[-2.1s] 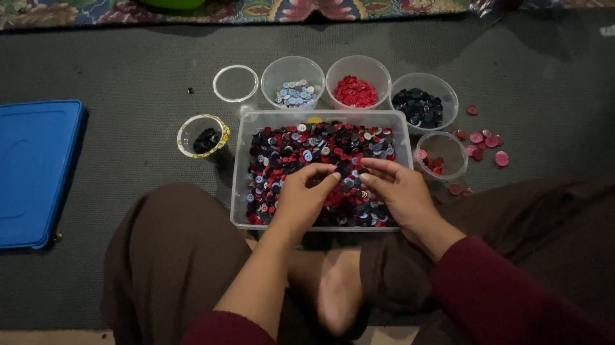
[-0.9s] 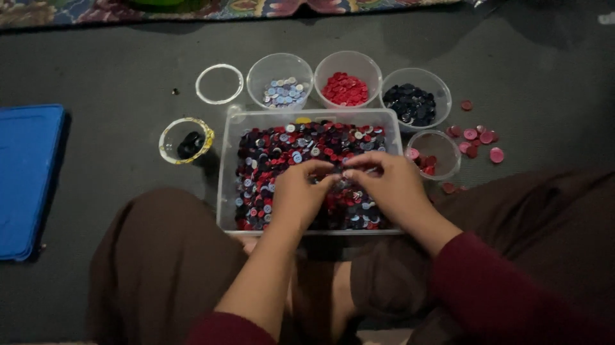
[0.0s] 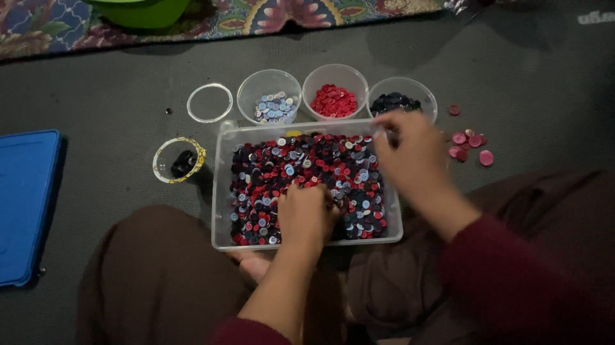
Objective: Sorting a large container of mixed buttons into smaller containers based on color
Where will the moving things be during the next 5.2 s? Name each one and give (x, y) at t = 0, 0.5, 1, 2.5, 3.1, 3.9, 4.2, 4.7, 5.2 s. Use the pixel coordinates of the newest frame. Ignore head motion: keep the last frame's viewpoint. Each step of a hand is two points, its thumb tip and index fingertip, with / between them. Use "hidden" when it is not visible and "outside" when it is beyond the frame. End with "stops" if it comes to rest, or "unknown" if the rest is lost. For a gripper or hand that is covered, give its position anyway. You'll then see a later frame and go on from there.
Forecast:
left hand: (333, 211)/(327, 204) (334, 206)/(332, 200) (340, 198)/(336, 188) (328, 187)/(326, 172) (328, 178)/(324, 176) (339, 167)/(338, 161) (342, 171)/(342, 163) (340, 163)/(338, 159) (393, 110)/(388, 99)
right hand: (380, 134)/(375, 124) (342, 214)/(338, 198) (345, 202)/(345, 195) (366, 170)/(366, 161) (394, 128)/(406, 107) (343, 167)/(345, 150) (345, 166)/(347, 154) (361, 149)/(358, 138) (375, 191)/(374, 183)

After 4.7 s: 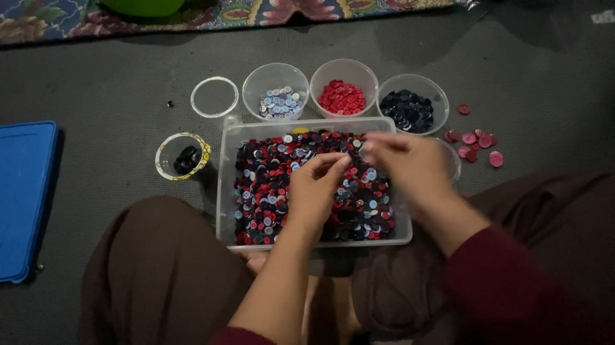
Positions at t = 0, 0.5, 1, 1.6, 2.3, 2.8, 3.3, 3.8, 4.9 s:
left hand: (348, 162)/(346, 157) (404, 109)/(398, 98) (333, 202)/(342, 192) (320, 204)/(334, 194) (345, 171)/(345, 157) (341, 159)/(346, 156) (360, 158)/(353, 152) (350, 161)/(347, 154) (343, 179)/(339, 173)
right hand: (370, 148)/(367, 137) (384, 191)/(381, 182) (368, 175)/(364, 163) (367, 173)/(366, 163) (348, 183)/(360, 171) (355, 163)/(362, 160) (364, 154)/(361, 153) (360, 160)/(356, 154) (368, 186)/(361, 173)

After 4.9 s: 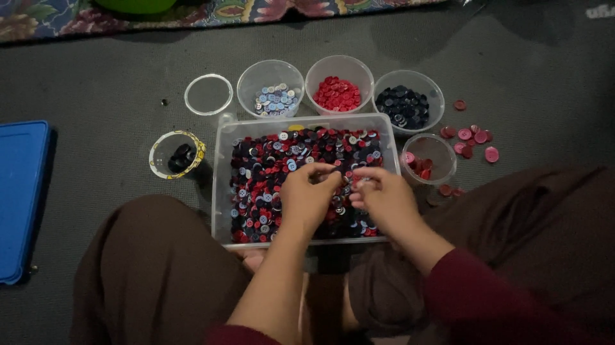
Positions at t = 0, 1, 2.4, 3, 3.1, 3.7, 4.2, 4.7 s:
left hand: (337, 178)/(334, 172) (318, 201)/(318, 197) (305, 186)/(299, 173) (317, 174)/(310, 168) (314, 173)/(311, 170) (296, 175)/(301, 170) (306, 174)/(309, 168) (314, 166)/(314, 164)
right hand: (362, 184)/(356, 172) (348, 216)/(348, 203) (353, 188)/(347, 168) (344, 208)/(344, 194) (345, 207)/(344, 194) (356, 178)/(358, 167) (349, 174)/(349, 167) (354, 171)/(352, 168)

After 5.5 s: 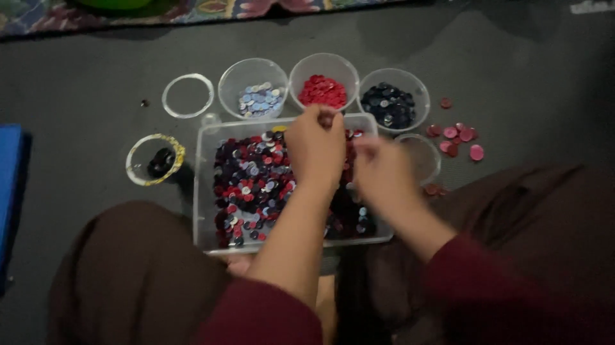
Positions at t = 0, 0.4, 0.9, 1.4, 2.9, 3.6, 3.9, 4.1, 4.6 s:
dark button: hidden hidden hidden hidden hidden hidden (308, 169) (323, 170) hidden
left hand: (338, 120)/(336, 121) (366, 114)/(352, 107) (295, 181)/(296, 179) (310, 189)/(307, 178) (298, 187)/(299, 182) (311, 189)/(311, 181) (310, 176)/(306, 169) (326, 176)/(319, 168) (336, 161)/(332, 158)
right hand: (358, 160)/(350, 148) (353, 203)/(342, 204) (337, 177)/(337, 161) (339, 174)/(338, 166) (323, 190)/(319, 180) (344, 172)/(341, 160) (339, 177)/(338, 165) (334, 178)/(335, 163) (353, 158)/(348, 142)

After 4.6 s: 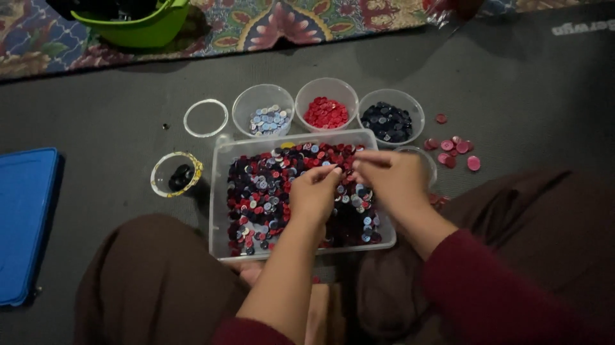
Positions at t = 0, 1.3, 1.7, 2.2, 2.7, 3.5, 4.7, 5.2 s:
dark button: hidden hidden (333, 203) (340, 197) (339, 201) (344, 189) hidden hidden
dark button: hidden hidden (305, 201) (308, 196) (330, 205) hidden hidden hidden
left hand: (341, 172)/(337, 170) (311, 217)/(312, 211) (305, 209)/(303, 202) (303, 203)/(309, 196) (323, 210)/(322, 202) (318, 187)/(310, 182) (344, 162)/(335, 160) (337, 174)/(331, 164)
right hand: (356, 168)/(351, 154) (342, 235)/(338, 226) (333, 213)/(335, 196) (337, 203)/(342, 188) (337, 208)/(341, 195) (342, 196)/(345, 183) (326, 218)/(318, 213) (353, 230)/(347, 214)

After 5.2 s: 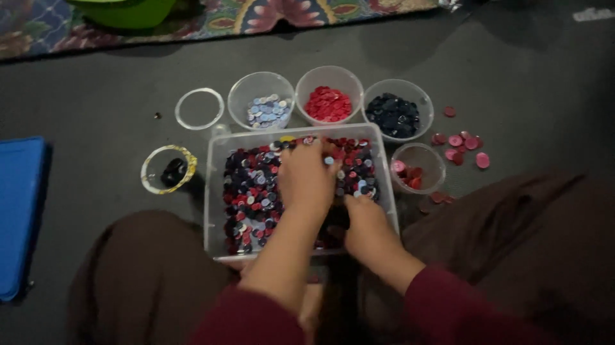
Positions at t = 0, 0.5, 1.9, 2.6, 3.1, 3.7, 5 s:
left hand: (336, 168)/(330, 157) (289, 182)/(284, 150) (281, 200)/(278, 198) (263, 187)/(261, 188) (265, 184)/(265, 189) (313, 179)/(312, 181) (352, 113)/(355, 115)
right hand: (352, 225)/(346, 209) (321, 188)/(320, 160) (340, 223)/(333, 206) (292, 202)/(290, 191) (295, 204)/(295, 198) (336, 157)/(344, 155) (338, 171)/(332, 174)

